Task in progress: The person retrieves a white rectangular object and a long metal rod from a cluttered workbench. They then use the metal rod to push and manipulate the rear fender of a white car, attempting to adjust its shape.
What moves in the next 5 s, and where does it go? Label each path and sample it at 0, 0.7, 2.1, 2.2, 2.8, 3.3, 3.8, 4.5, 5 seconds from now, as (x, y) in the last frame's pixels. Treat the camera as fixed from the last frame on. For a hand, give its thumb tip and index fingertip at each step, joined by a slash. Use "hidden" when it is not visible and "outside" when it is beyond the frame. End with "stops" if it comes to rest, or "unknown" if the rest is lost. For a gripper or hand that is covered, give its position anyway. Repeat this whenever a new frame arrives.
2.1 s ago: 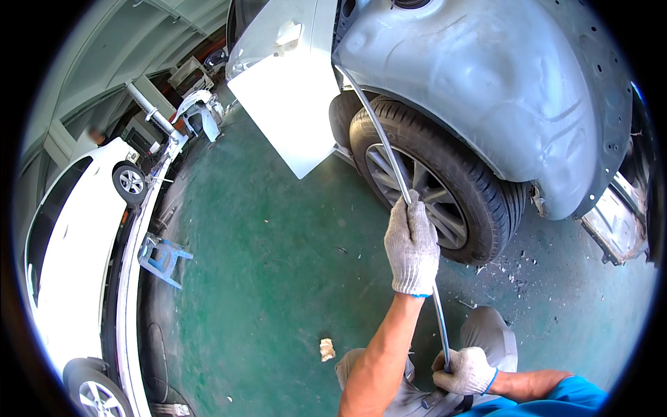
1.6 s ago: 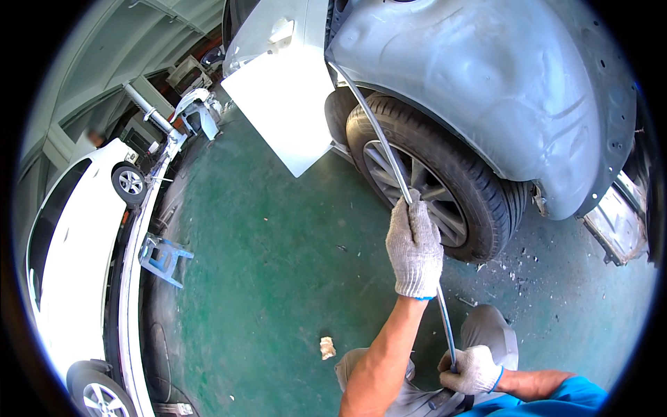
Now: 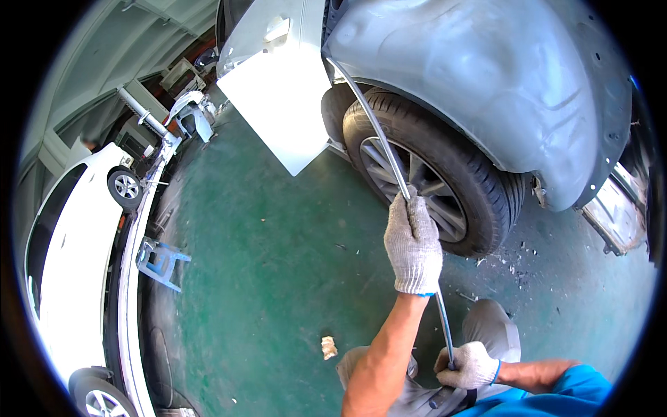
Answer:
left hand: (416, 197)/(415, 193) (422, 392)/(445, 381) (451, 262)/(440, 244) (453, 264)/(442, 246) (447, 267)/(435, 249) (449, 271)/(437, 251) stops
right hand: (438, 377)/(439, 369) (436, 379)/(439, 368) (453, 365)/(455, 357) (453, 367)/(456, 360) (448, 375)/(450, 365) stops

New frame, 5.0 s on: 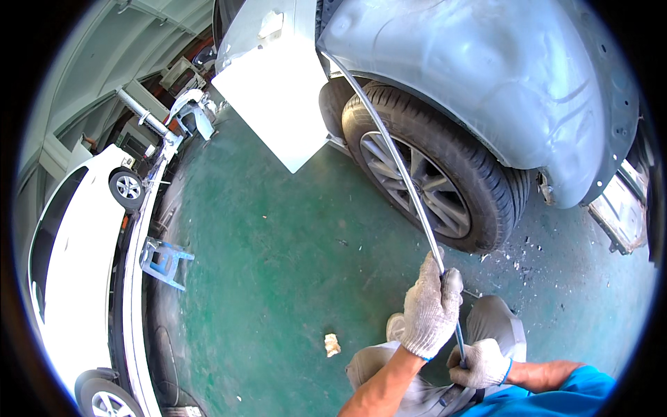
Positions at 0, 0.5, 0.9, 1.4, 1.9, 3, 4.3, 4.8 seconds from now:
left hand: (453, 272)/(439, 251) (451, 271)/(438, 250) (448, 272)/(435, 253) (447, 271)/(433, 252) (447, 273)/(432, 254) (444, 267)/(431, 248) (439, 269)/(428, 249) (435, 269)/(425, 251)
right hand: (452, 373)/(455, 364) (450, 371)/(452, 362) (446, 374)/(449, 365) (446, 371)/(449, 363) (444, 375)/(446, 367) (440, 370)/(443, 360) (435, 371)/(438, 362) (428, 370)/(432, 360)

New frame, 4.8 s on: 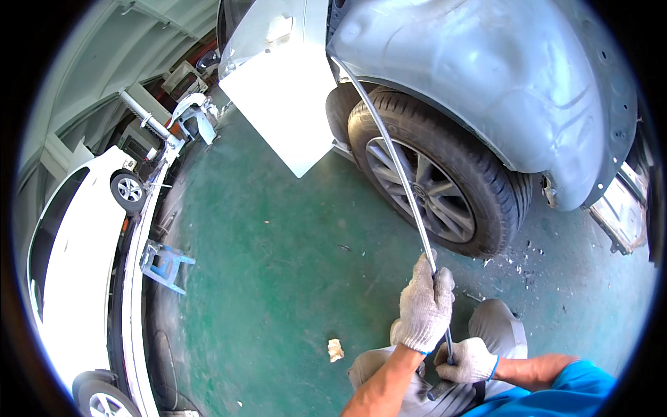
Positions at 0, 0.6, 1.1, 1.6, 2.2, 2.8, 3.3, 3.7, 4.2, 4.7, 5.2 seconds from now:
right hand: (435, 372)/(439, 362) (433, 372)/(439, 362) (430, 375)/(433, 365) (430, 381)/(432, 371) (430, 380)/(434, 370) (427, 375)/(430, 365) (422, 382)/(420, 375) (427, 378)/(432, 369) (427, 377)/(427, 367) (430, 378)/(436, 367) (426, 376)/(429, 367)

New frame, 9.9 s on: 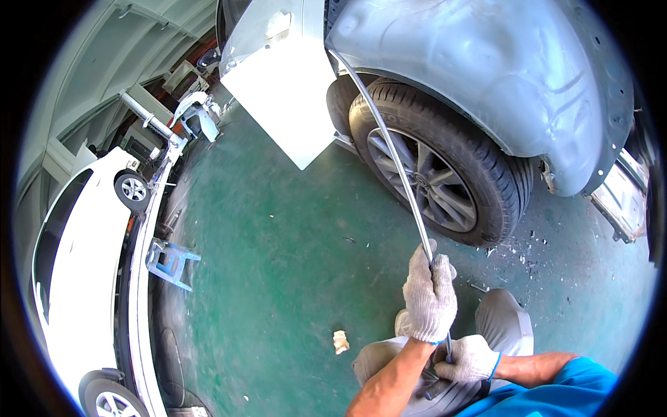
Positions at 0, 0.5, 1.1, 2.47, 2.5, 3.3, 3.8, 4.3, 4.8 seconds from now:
right hand: (435, 371)/(440, 361) (438, 367)/(442, 357) (441, 366)/(448, 357) (435, 369)/(436, 360) (435, 369)/(436, 358) (454, 362)/(458, 353) (447, 359)/(451, 350) (450, 361)/(455, 354) (441, 364)/(447, 352)

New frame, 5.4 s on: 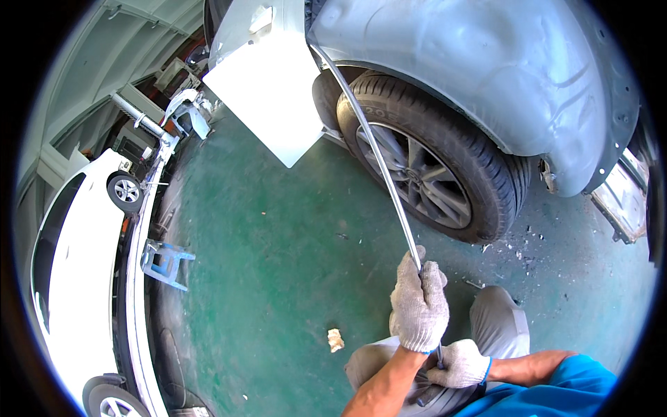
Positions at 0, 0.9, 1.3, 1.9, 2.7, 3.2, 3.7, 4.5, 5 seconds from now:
left hand: (428, 265)/(421, 251) (427, 262)/(419, 248) (440, 255)/(434, 241) (440, 252)/(434, 239) (445, 258)/(442, 245) (444, 262)/(439, 249) (442, 263)/(437, 249) stops
right hand: (427, 376)/(430, 366) (425, 373)/(427, 360) (445, 368)/(450, 358) (448, 365)/(452, 356) (447, 371)/(456, 359) (447, 369)/(455, 359) (441, 374)/(450, 361) stops

